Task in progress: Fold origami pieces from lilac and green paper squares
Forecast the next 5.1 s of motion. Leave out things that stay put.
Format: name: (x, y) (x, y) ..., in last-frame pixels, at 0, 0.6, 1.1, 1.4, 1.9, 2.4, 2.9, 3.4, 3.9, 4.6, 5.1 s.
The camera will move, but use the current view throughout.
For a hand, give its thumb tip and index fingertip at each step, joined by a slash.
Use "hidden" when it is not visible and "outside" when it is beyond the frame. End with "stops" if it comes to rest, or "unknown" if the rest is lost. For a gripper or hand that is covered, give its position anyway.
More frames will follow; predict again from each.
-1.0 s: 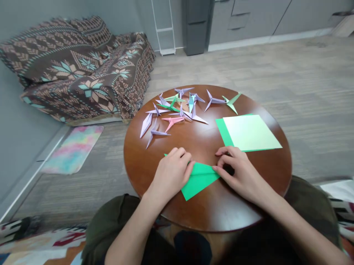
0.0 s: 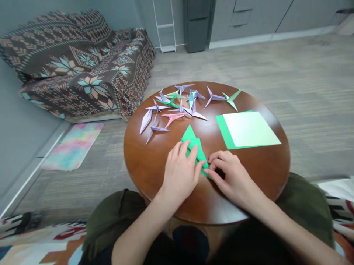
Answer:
partly folded green paper: (192, 151) (200, 158) (201, 156) (201, 156) (200, 156) (201, 164) (201, 168) (202, 169) (201, 168) (201, 168) (200, 163)
left hand: (202, 160)/(198, 149) (207, 172)/(206, 147) (209, 171)/(200, 145) (207, 168)/(200, 145) (205, 167)/(202, 146) (202, 167)/(206, 153) (207, 170)/(206, 149) (206, 169)/(207, 150) (203, 168)/(207, 151) (203, 168)/(207, 150) (203, 164)/(202, 146)
right hand: (206, 168)/(212, 176) (218, 159)/(210, 157) (213, 160)/(202, 150) (209, 163)/(202, 152) (213, 161)/(206, 153) (208, 146)/(208, 147) (208, 152)/(211, 151) (207, 152)/(211, 151) (207, 152)/(210, 150) (206, 151)/(210, 149) (205, 171)/(214, 172)

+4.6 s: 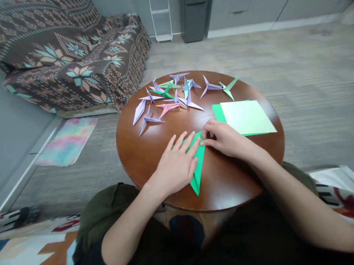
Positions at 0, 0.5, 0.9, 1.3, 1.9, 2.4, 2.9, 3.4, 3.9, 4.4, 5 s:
partly folded green paper: (195, 158) (194, 154) (194, 152) (186, 149) (187, 152) stops
left hand: (197, 158)/(201, 140) (197, 155)/(196, 136) (197, 155)/(196, 136) (193, 152)/(186, 133) (193, 154)/(190, 134) (195, 157)/(194, 140) (196, 162)/(192, 136) (194, 161)/(189, 139) (195, 158)/(189, 140) (192, 162)/(189, 140) (194, 162)/(192, 139)
right hand: (201, 142)/(204, 140) (198, 161)/(207, 162) (199, 184)/(206, 177) (206, 173)/(208, 173) (205, 191)/(200, 182) (202, 191)/(198, 182) (202, 196)/(197, 187) (203, 196)/(198, 190) (203, 194)/(194, 184) (203, 194)/(195, 183) (206, 193)/(199, 186)

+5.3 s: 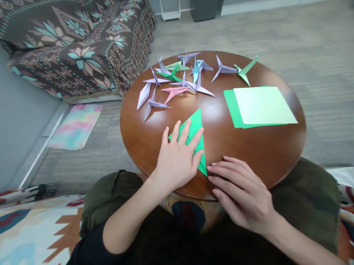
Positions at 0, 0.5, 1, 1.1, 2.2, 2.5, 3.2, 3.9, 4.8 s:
partly folded green paper: (194, 141) (194, 141) (221, 137) (217, 145) (219, 148) (216, 149) (216, 148) (210, 160) (208, 174)
left hand: (201, 151)/(203, 129) (195, 148)/(201, 132) (204, 154)/(209, 128) (203, 143)/(203, 131) (197, 140)/(194, 137) (197, 143)/(196, 140) (195, 140)/(197, 138) (190, 142)/(189, 137) (194, 141)/(196, 142)
right hand: (214, 187)/(207, 180) (208, 162)/(199, 164) (214, 135)/(208, 139) (208, 132)/(201, 138) (206, 143)/(200, 143) (204, 141)/(198, 147) (205, 143)/(202, 139) (203, 145)/(203, 153) (202, 145)/(205, 154)

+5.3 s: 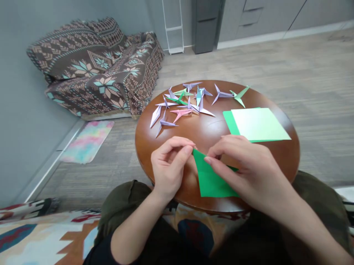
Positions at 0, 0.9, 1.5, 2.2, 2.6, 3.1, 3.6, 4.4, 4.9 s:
partly folded green paper: (215, 178) (215, 180) (215, 177) (214, 202) (190, 185) (202, 161) (201, 165) (202, 168) (205, 169)
left hand: (192, 149)/(193, 148) (197, 152)/(198, 152) (202, 154)/(202, 154) (202, 161)/(202, 162) (195, 151)/(200, 147) (203, 154)/(203, 151) (205, 158)/(206, 154) stops
right hand: (209, 158)/(211, 166) (209, 159)/(211, 166) (210, 157)/(212, 164) (197, 172)/(199, 169) (200, 160)/(209, 165) (212, 148)/(217, 152) (211, 155)/(215, 161) (228, 133)/(225, 145) (209, 154)/(216, 158)

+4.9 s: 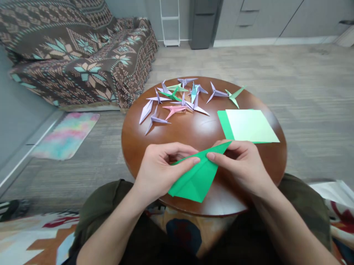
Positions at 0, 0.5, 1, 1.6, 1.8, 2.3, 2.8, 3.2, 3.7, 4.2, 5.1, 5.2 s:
partly folded green paper: (198, 174) (200, 177) (195, 188) (187, 116) (181, 113) (183, 123) (191, 126) (192, 123) (186, 117) (175, 113) (171, 114) (170, 115)
left hand: (201, 160)/(202, 156) (201, 160)/(202, 157) (202, 175)/(208, 167) (213, 144)/(208, 143) (211, 139)/(203, 139) (202, 134)/(191, 134) (204, 137)/(194, 133) (204, 139)/(200, 137) (204, 137)/(197, 141) (200, 136)/(194, 142) (195, 136)/(188, 143) (194, 135)/(187, 141)
right hand: (204, 158)/(211, 161) (204, 159)/(214, 164) (208, 183)/(210, 188) (204, 146)/(206, 145) (201, 147)/(205, 146) (198, 147)/(201, 147) (200, 149)/(202, 151) (201, 149)/(204, 151) (202, 149)/(204, 151) (201, 149)/(201, 152) (200, 153)/(200, 158) (200, 155)/(200, 158)

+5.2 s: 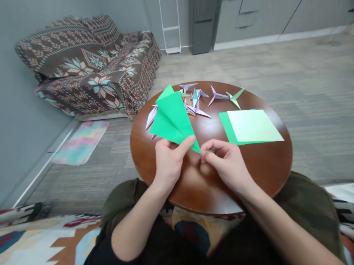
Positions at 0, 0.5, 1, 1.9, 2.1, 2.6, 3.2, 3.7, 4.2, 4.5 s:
partly folded green paper: (173, 120) (171, 121) (186, 126) (196, 127) (196, 128) (217, 113) (204, 123) (188, 124) (209, 136) (211, 130)
left hand: (195, 137)/(189, 143) (193, 138)/(188, 143) (201, 143)/(199, 145) (200, 144)/(197, 143) (197, 143)/(195, 143) (196, 140)/(204, 149) (184, 133)/(182, 132) (194, 135)/(195, 136) (196, 147)/(194, 148) (176, 132)/(189, 133)
right hand: (201, 155)/(202, 158) (202, 151)/(202, 155) (203, 146)/(205, 149) (204, 147)/(208, 151) (203, 147)/(207, 152) (211, 139)/(214, 145) (208, 138)/(212, 144) (206, 144)/(206, 137) (208, 150)/(214, 120) (222, 140)/(213, 140)

